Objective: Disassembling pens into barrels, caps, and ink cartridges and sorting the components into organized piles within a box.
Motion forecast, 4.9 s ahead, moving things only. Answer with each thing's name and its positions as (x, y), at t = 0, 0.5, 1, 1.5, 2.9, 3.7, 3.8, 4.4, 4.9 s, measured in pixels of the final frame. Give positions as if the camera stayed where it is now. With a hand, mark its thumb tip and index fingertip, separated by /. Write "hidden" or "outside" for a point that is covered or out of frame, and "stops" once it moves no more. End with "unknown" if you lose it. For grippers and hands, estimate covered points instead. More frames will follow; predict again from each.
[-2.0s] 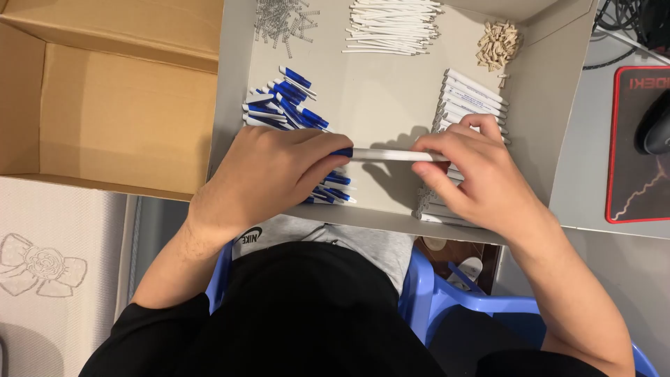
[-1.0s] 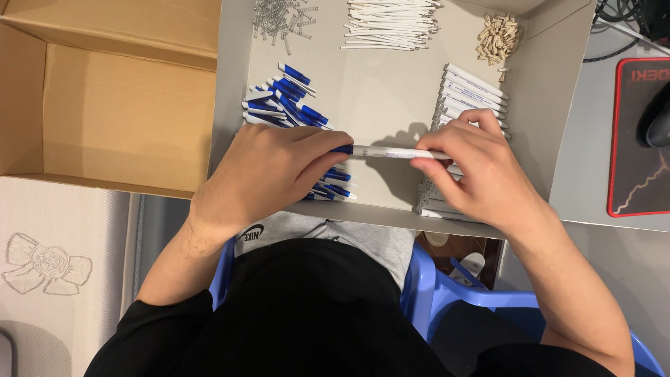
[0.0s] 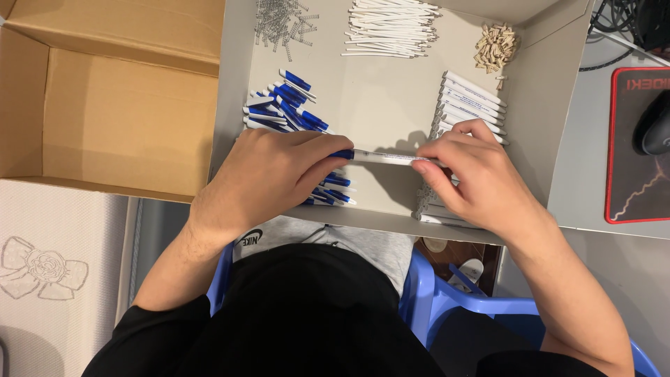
white pen barrel: (400, 160) (400, 160) (401, 161) (402, 161) (409, 158) (424, 151) (426, 150) (418, 146) (395, 140)
blue pen cap with white clip: (342, 154) (342, 155) (343, 155) (345, 155) (351, 156) (337, 139) (338, 140) (291, 123) (291, 135)
left hand: (342, 156)/(346, 147) (341, 157)/(345, 148) (341, 157)/(345, 146) (341, 157)/(345, 148) (341, 158)/(337, 157) (329, 142)/(343, 129) (330, 143)/(340, 132) (293, 136)/(295, 113) (293, 145)/(298, 125)
right hand: (416, 164)/(420, 161) (417, 165)/(417, 162) (415, 167)/(416, 159) (414, 170)/(416, 160) (414, 167)/(414, 153) (428, 157)/(429, 148) (430, 157)/(431, 146) (424, 150)/(418, 143) (396, 150)/(408, 159)

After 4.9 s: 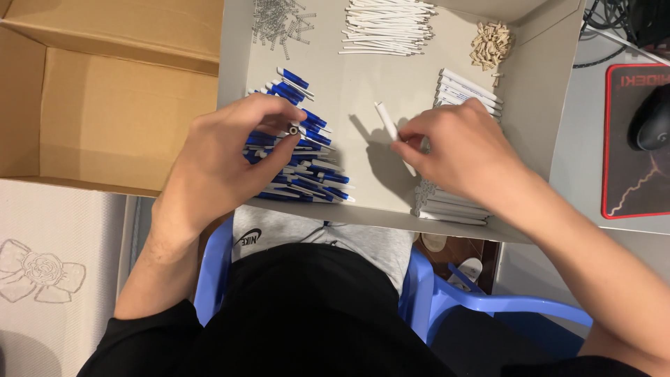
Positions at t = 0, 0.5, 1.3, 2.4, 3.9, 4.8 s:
white pen barrel: (395, 136) (382, 145) stops
blue pen cap with white clip: (292, 130) (299, 127) (359, 133) (364, 150) hidden hidden
left hand: (295, 140)/(299, 120) (298, 140)/(302, 118) (326, 134)/(357, 122) (347, 152)/(350, 153) (229, 150)/(244, 175) (223, 147)/(238, 176)
right hand: (396, 147)/(408, 155) (373, 152)/(410, 166) (387, 141)/(362, 130) (378, 164)/(360, 144) (494, 41)/(489, 44) (430, 56)/(434, 67)

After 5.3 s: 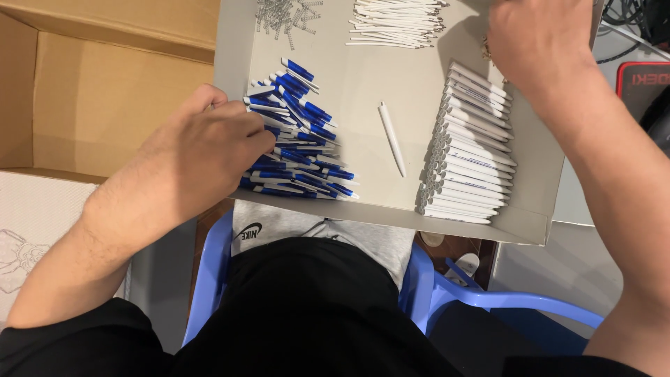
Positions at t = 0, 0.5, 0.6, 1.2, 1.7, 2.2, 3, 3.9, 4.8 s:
white pen barrel: (393, 138) (394, 140) (402, 139) (409, 164) (440, 162) (480, 156) (480, 168) hidden hidden
thin white ink cartridge: hidden hidden hidden (362, 166) (381, 163) (381, 152) (356, 124) (367, 142) (367, 142)
small metal spring: hidden hidden hidden hidden hidden hidden (387, 124) (401, 149) (417, 150)
left hand: (213, 140)/(233, 167) (215, 143)/(235, 172) (233, 143)/(239, 172) (358, 172)/(364, 150) (361, 166)/(377, 150) (321, 147)/(335, 145) (294, 122)/(306, 118) (309, 134)/(316, 134) (310, 131)/(314, 135)
right hand: (531, 23)/(517, 34) (379, 127)/(411, 122) (386, 125)/(404, 126) (397, 162)/(383, 151) (429, 157)/(412, 142) (452, 152)/(445, 139) (483, 176)/(477, 163) (467, 176)/(475, 167) (417, 162)/(422, 156)

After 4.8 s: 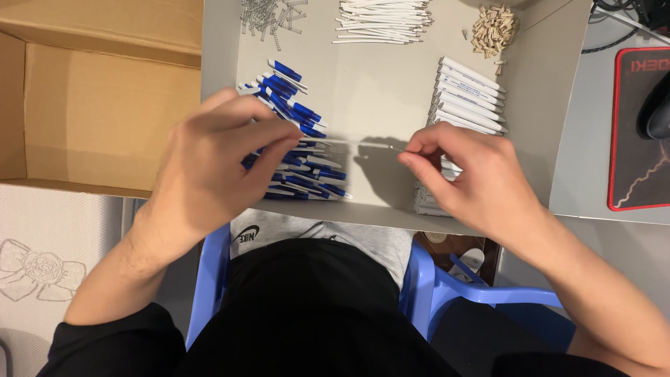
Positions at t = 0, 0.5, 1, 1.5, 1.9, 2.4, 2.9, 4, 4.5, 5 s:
thin white ink cartridge: (351, 142) (332, 20) hidden hidden hidden hidden hidden hidden hidden hidden
small metal spring: (401, 150) (410, 161) (410, 137) hidden hidden hidden hidden hidden hidden hidden
left hand: (291, 134)/(295, 138) (289, 13)/(280, 42) (332, 15)/(348, 30) (365, 167)/(385, 156) (320, 111)/(331, 121) unknown
right hand: (404, 161)/(409, 155) (426, 171)/(420, 169) (424, 146)/(420, 150) (411, 157)/(409, 161) (403, 165)/(402, 158) (397, 169)/(398, 163) (423, 161)/(400, 179) (407, 164)/(398, 157) (400, 191)/(405, 160) (444, 162)/(437, 185)

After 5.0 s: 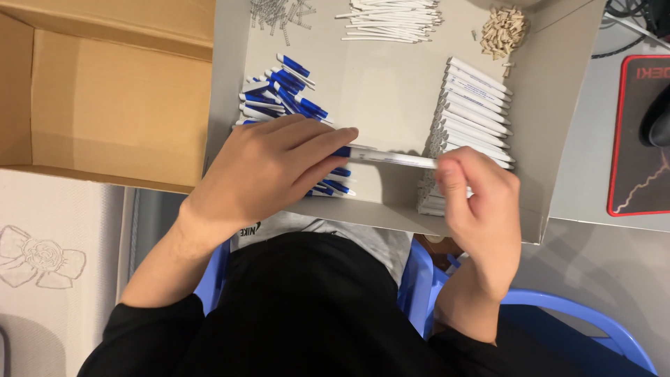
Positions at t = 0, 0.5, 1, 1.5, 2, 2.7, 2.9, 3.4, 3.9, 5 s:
left hand: (341, 153)/(349, 137) (345, 164)/(348, 147) (344, 164)/(345, 147) (341, 147)/(340, 152) (347, 153)/(340, 143) (340, 153)/(341, 142) (340, 152)/(341, 141) (337, 142)/(342, 137) (330, 134)/(338, 141) (322, 131)/(331, 147)
right hand: (448, 160)/(440, 182) (416, 171)/(414, 166) (426, 168)/(420, 170) (430, 170)/(421, 178) (429, 163)/(421, 170) (430, 165)/(420, 169) (423, 168)/(427, 167) (416, 171)/(416, 171) (411, 174)/(407, 160) (412, 170)/(409, 164)

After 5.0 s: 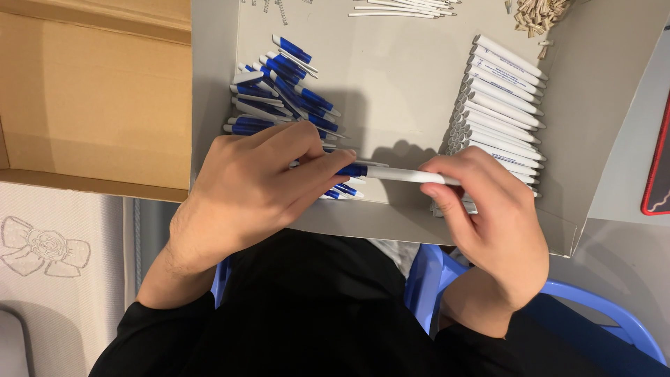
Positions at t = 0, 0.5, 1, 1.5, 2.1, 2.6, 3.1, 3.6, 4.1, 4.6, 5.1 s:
white pen barrel: (415, 176) (416, 178) (417, 181) (418, 179) (419, 181) (426, 175) (439, 166) (439, 169) (432, 176) (429, 177) (452, 173)
blue pen cap with white clip: (353, 171) (354, 172) (355, 174) (356, 175) (357, 175) (360, 174) (360, 168) (323, 172) (344, 191) (332, 187) (239, 198)
thin white ink cartridge: hidden hidden hidden hidden hidden hidden (389, 161) (388, 171) (380, 177) (377, 175) (362, 173)
left hand: (326, 140)/(337, 160) (334, 147)/(336, 160) (331, 148)/(338, 161) (342, 155)/(339, 162) (342, 160)/(340, 160) (348, 170)/(336, 166) (345, 160)/(346, 153) (310, 174)/(321, 169) (374, 186)/(363, 175) (360, 170)/(353, 180) (301, 171)/(249, 208)
right hand: (430, 181)/(426, 174) (426, 185)/(424, 174) (422, 187)/(421, 174) (425, 183)/(423, 174) (424, 185)/(420, 175) (428, 175)/(429, 175) (445, 166)/(446, 161) (446, 170)/(442, 167) (435, 175)/(431, 175) (432, 176)/(430, 173) (454, 173)/(454, 169)

